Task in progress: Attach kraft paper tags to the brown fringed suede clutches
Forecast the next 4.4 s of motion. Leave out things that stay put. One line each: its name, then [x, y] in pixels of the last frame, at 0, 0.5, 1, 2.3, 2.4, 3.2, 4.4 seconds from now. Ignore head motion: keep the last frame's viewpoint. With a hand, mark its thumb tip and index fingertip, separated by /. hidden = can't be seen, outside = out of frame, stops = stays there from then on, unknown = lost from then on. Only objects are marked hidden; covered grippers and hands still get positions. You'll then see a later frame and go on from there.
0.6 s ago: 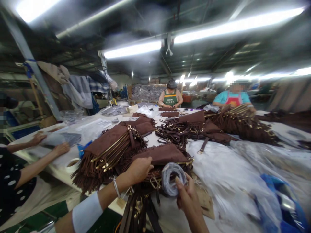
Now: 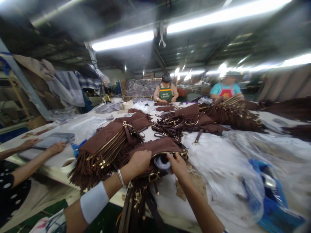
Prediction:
brown fringed suede clutch: [156, 150] [162, 148] [156, 153] [154, 152] [154, 152] [154, 157] [154, 157]
left hand: [150, 160]/[149, 159] [149, 156]/[151, 155] [149, 166]/[162, 157] [187, 153]/[186, 152] [184, 154]/[185, 149] [212, 205]/[214, 201] [214, 177]/[210, 181]

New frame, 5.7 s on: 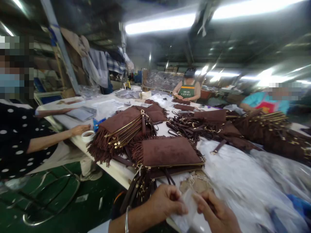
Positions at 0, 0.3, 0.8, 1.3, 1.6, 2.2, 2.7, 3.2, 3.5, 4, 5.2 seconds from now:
small clear plastic sleeve: [186, 208] [146, 203] [132, 202] [136, 204] [137, 203] [144, 193] [144, 186] [148, 181] [148, 180] [149, 176] [151, 180]
left hand: [192, 216]/[182, 208] [145, 201]/[140, 209] [127, 200]/[126, 209] [133, 199]/[131, 210] [136, 198]/[132, 209] [141, 188]/[145, 196] [140, 181]/[145, 183] [146, 171]/[147, 174] [147, 167]/[146, 173] [146, 169]/[148, 174] [147, 169]/[148, 178]
right hand: [190, 195]/[196, 211] [159, 180]/[157, 187] [146, 172]/[150, 182] [145, 171]/[150, 182] [145, 172]/[150, 182] [150, 184]/[151, 193] unknown

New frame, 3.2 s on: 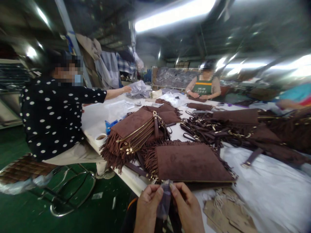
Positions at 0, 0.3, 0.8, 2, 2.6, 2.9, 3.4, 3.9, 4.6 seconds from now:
small clear plastic sleeve: [165, 200] [165, 199] [167, 194] [169, 200] [168, 199] [167, 198] [167, 198] [168, 199] [167, 195]
left hand: [163, 188]/[162, 189] [164, 182]/[161, 188] [162, 185]/[164, 190] [164, 186]/[164, 194] [165, 185]/[166, 190] [163, 180]/[163, 186] [165, 185]/[165, 189] [167, 181]/[165, 188] [166, 187]/[166, 189]
right hand: [171, 186]/[171, 192] [173, 186]/[171, 188] [172, 196]/[167, 187] [169, 198]/[167, 190] [173, 187]/[171, 197] [173, 187]/[170, 194] [171, 186]/[169, 190] [174, 193]/[169, 188] [172, 188]/[169, 188]

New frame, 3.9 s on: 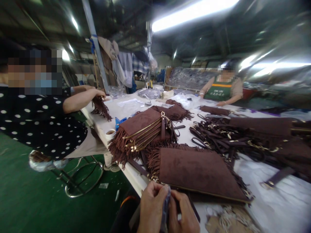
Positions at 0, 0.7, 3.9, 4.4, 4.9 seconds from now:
small clear plastic sleeve: [166, 204] [166, 199] [164, 208] [162, 212] [161, 210]
left hand: [168, 185]/[165, 193] [166, 191]/[166, 193] [171, 191]/[168, 190] [166, 190]/[165, 195] [163, 190]/[163, 194]

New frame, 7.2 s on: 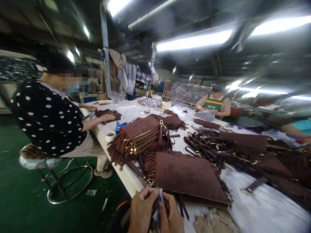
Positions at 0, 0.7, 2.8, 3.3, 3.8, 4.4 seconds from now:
right hand: [162, 200]/[161, 195] [162, 203]/[159, 196] outside outside outside outside

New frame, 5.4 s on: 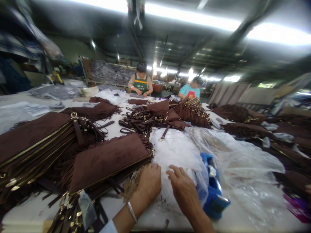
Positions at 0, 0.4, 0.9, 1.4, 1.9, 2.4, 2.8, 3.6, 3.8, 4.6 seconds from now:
long clear plastic sleeve: hidden hidden hidden hidden [137, 222] outside outside outside hidden hidden
left hand: [158, 175]/[159, 174] [155, 172]/[159, 170] [161, 176]/[161, 172] [162, 180]/[167, 171] [136, 172]/[148, 171] outside outside outside outside outside
right hand: [173, 177]/[168, 174] [177, 178]/[166, 169] [172, 174]/[169, 176] [168, 192]/[169, 198] [164, 191]/[170, 203] outside outside outside outside outside

